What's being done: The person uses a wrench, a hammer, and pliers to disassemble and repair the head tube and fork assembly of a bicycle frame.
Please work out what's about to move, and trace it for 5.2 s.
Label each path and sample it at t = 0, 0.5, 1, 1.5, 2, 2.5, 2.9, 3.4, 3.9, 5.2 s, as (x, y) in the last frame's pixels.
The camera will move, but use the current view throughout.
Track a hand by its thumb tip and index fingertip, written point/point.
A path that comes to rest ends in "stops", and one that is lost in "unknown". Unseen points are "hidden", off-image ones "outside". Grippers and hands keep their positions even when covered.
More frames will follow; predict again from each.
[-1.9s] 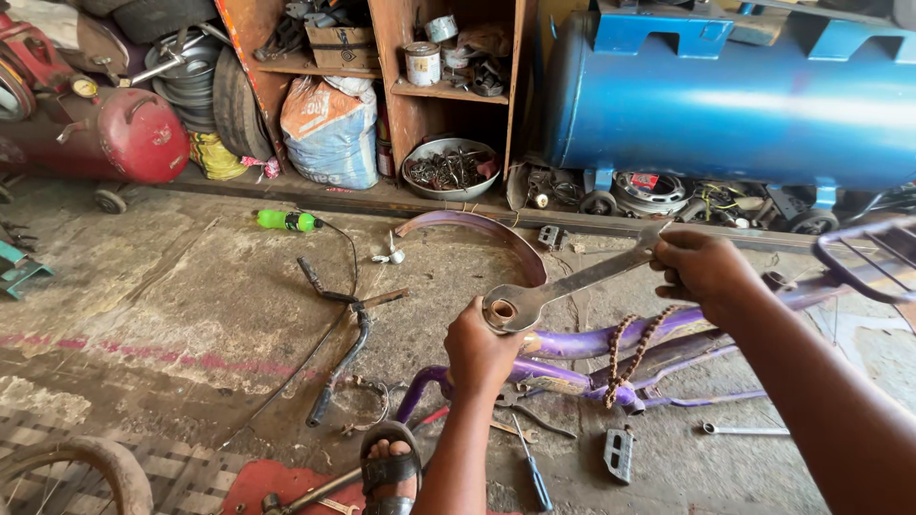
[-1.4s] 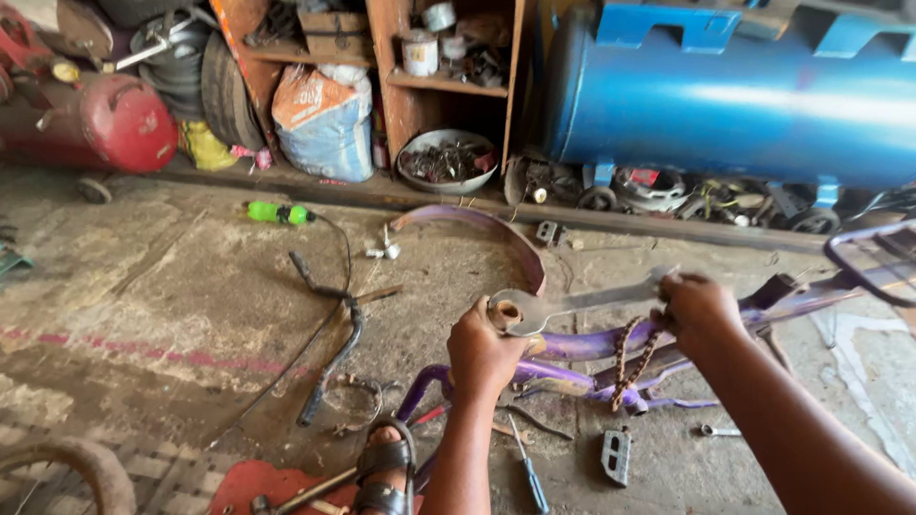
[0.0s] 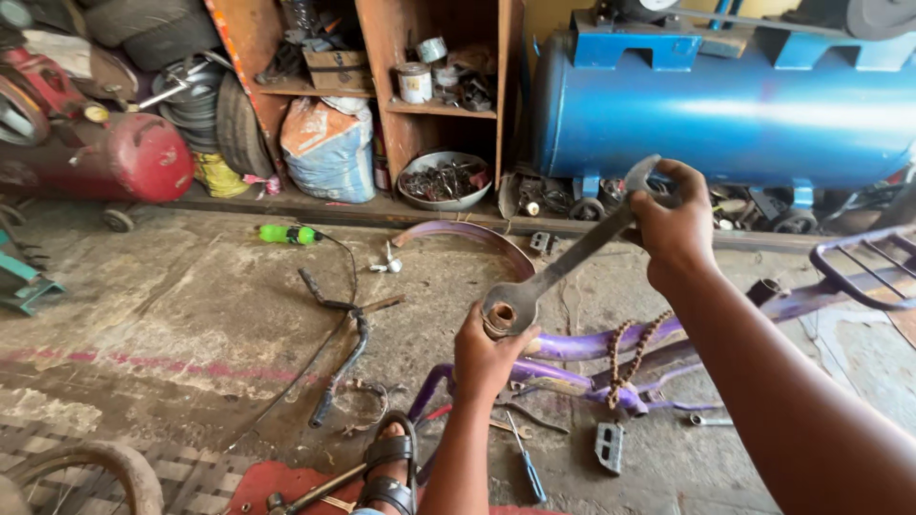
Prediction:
large double open-ended wrench: (580, 250) (634, 288) (619, 412) (656, 369) (598, 420) (582, 387) (563, 370) (573, 371) (610, 351) (587, 329)
purple bicycle frame with fork: (644, 348) (653, 348) (662, 353) (646, 353) (652, 353) (645, 354) (643, 348) (641, 346) (644, 349) (627, 351)
left hand: (539, 328)/(505, 301) (532, 330)/(496, 290) (512, 329)/(492, 294) (519, 335)/(498, 322) (519, 337)/(499, 324) (525, 334)/(499, 315) (533, 325)/(511, 311) (526, 328)/(510, 314) (503, 383)/(450, 363) (495, 383)/(476, 368)
right hand: (639, 192)/(665, 161) (732, 256)/(706, 226) (658, 456)/(628, 413) (646, 401)/(635, 388) (614, 424)/(603, 399) (602, 426)/(582, 373) (603, 409)/(571, 362) (611, 397)/(586, 356) (624, 383)/(624, 351) (611, 347)/(603, 323)

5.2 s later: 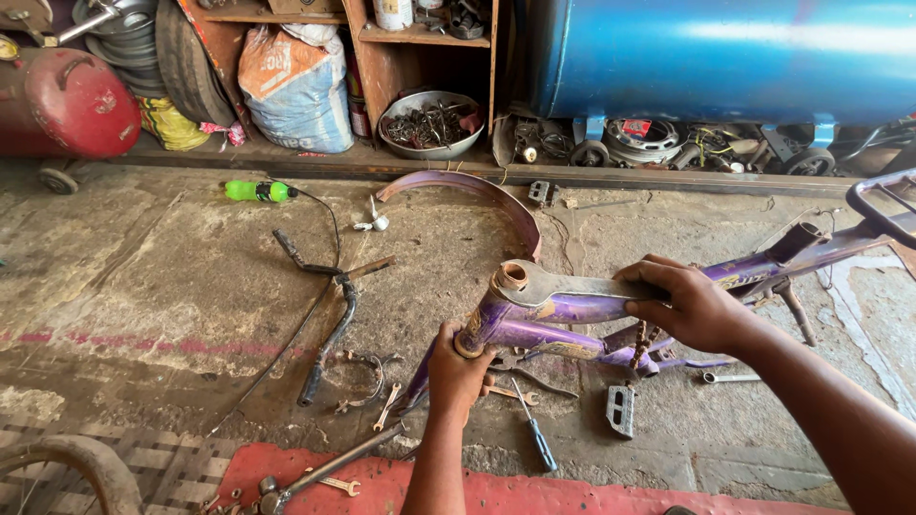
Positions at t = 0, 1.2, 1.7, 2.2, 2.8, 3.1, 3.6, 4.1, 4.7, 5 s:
large double open-ended wrench: (601, 288) (538, 360) (427, 342) (537, 221) (595, 380) (599, 245) (592, 290) (555, 264) (571, 263) (575, 279)
purple bicycle frame with fork: (644, 310) (655, 310) (657, 303) (606, 313) (650, 290) (611, 306) (673, 289) (677, 305) (676, 299) (677, 297)
left hand: (496, 349)/(473, 333) (473, 344)/(448, 326) (470, 329)/(453, 323) (477, 350)/(456, 331) (467, 338)/(454, 328) (487, 342)/(462, 332) (541, 297)/(488, 245) (514, 298)/(490, 270) (519, 301)/(491, 259) (518, 301)/(493, 261)
right hand: (629, 308)/(619, 281) (571, 424)/(552, 381) (402, 376)/(409, 356) (525, 166)/(530, 171) (568, 351)/(568, 338) (567, 224)/(555, 226) (552, 249)/(540, 252) (522, 271)/(515, 246) (525, 248)/(518, 234) (527, 257)/(524, 233)

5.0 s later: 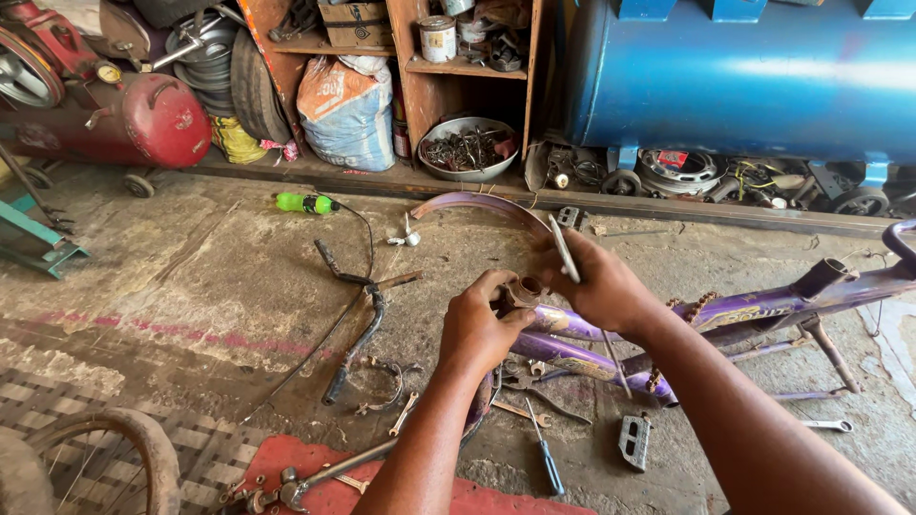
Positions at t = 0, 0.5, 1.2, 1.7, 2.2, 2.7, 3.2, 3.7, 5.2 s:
large double open-ended wrench: (587, 298) (591, 305) (536, 284) (656, 203) (602, 255) (584, 249) (595, 266) (622, 312) (654, 254)
purple bicycle frame with fork: (687, 322) (688, 321) (677, 325) (645, 331) (633, 327) (623, 325) (616, 325) (633, 327) (627, 325)
left hand: (532, 316)/(512, 277) (533, 316)/(512, 279) (528, 316)/(513, 281) (534, 309)/(514, 274) (533, 322)/(503, 288) (506, 370)/(460, 338) (491, 355)/(476, 339) (493, 354)/(474, 335) (532, 319)/(463, 270)
right hand: (542, 274)/(541, 251) (546, 268)/(554, 256) (523, 289)/(537, 259) (780, 113)/(709, 117) (686, 202)/(646, 204) (650, 187)/(622, 194) (653, 225)/(642, 226) (709, 302)/(698, 301) (623, 213)/(629, 225)

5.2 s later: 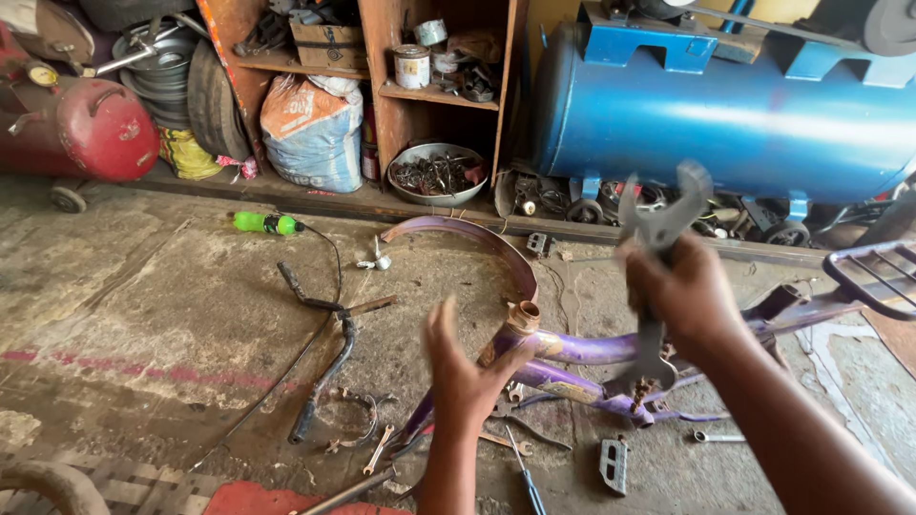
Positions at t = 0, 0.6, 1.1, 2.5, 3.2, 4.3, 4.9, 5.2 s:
large double open-ended wrench: (653, 286) (541, 306) (571, 323) (392, 224) (441, 204) hidden (554, 462) (554, 462)
purple bicycle frame with fork: (630, 355) (649, 342) (657, 340) (654, 341) (598, 372) (556, 374) (584, 346) (627, 363)
metal claw hammer: (341, 498) (341, 498) (341, 498) (341, 498) (341, 498) (290, 491) (310, 498) (552, 457)
left hand: (530, 349)/(458, 299) (534, 335)/(513, 297) (537, 332)/(514, 302) (537, 336)/(516, 318) (534, 336)/(498, 302) (538, 313)/(514, 287) (545, 322)/(526, 294) (550, 334)/(543, 308)
right hand: (624, 247)/(627, 258) (518, 332)/(527, 303) (522, 321)/(524, 303) (363, 242)/(369, 191) (412, 217)/(412, 159) outside/(330, 502) (399, 514)/(393, 491) (632, 473)/(624, 441)

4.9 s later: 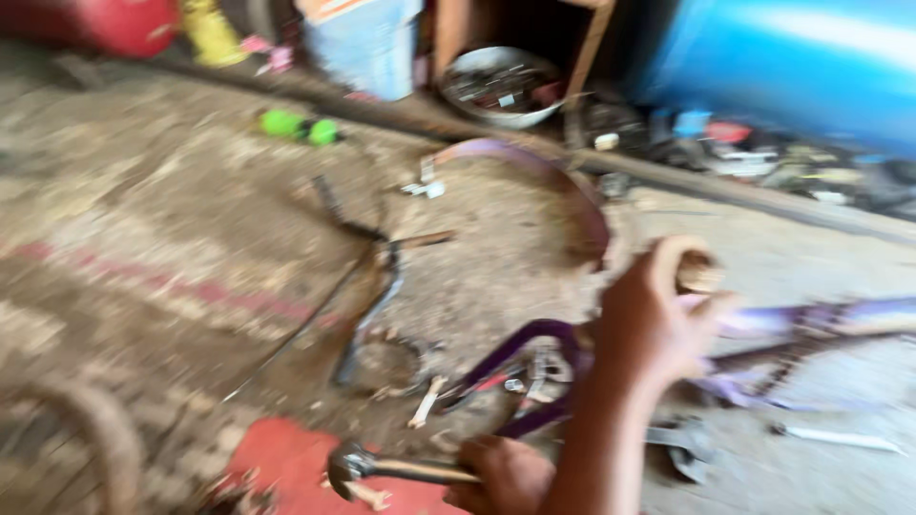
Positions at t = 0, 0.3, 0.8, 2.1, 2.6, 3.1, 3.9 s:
purple bicycle frame with fork: (780, 336) (855, 372) (806, 372) (851, 368) (857, 367) (860, 370) (865, 365)
metal claw hammer: (401, 468) (723, 475) (832, 324) (810, 237) (818, 222) (883, 256) (835, 230)
left hand: (732, 298)/(704, 256) (739, 315)/(722, 276) (730, 301)/(702, 267) (740, 298)/(708, 257) (748, 300)/(722, 264) (744, 302)/(719, 266) (751, 304)/(714, 262)
right hand: (473, 476)/(466, 449) (790, 491)/(771, 447) (854, 336)/(825, 283) (829, 265)/(774, 221) (841, 252)/(787, 214) (877, 261)/(802, 214) (851, 264)/(775, 216)

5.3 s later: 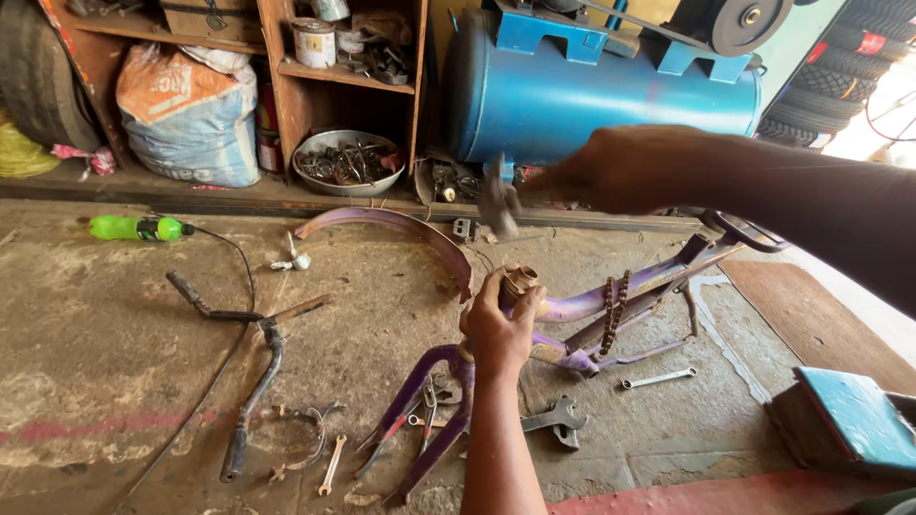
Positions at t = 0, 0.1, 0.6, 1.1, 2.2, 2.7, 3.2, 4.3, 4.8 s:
purple bicycle frame with fork: (613, 308) (611, 308) (610, 310) (607, 308) (605, 316) (615, 312) (612, 312) (631, 303) (658, 319)
metal claw hammer: (532, 195) (527, 197) (519, 202) (533, 201) (557, 254) (545, 208) (553, 198) (621, 238) (634, 251)
left hand: (542, 290)/(511, 271) (540, 290)/(509, 270) (540, 293)/(515, 274) (539, 290)/(515, 272) (542, 289)/(520, 276) (545, 288)/(519, 269) (546, 292)/(518, 273) (536, 290)/(520, 268) (578, 336)/(560, 306)
right hand: (552, 200)/(519, 192) (545, 211)/(517, 203) (536, 219)/(528, 216) (553, 203)/(538, 192) (585, 267)/(565, 248) (571, 223)/(555, 206) (575, 198)/(559, 191) (605, 242)/(602, 241) (616, 265)/(623, 252)

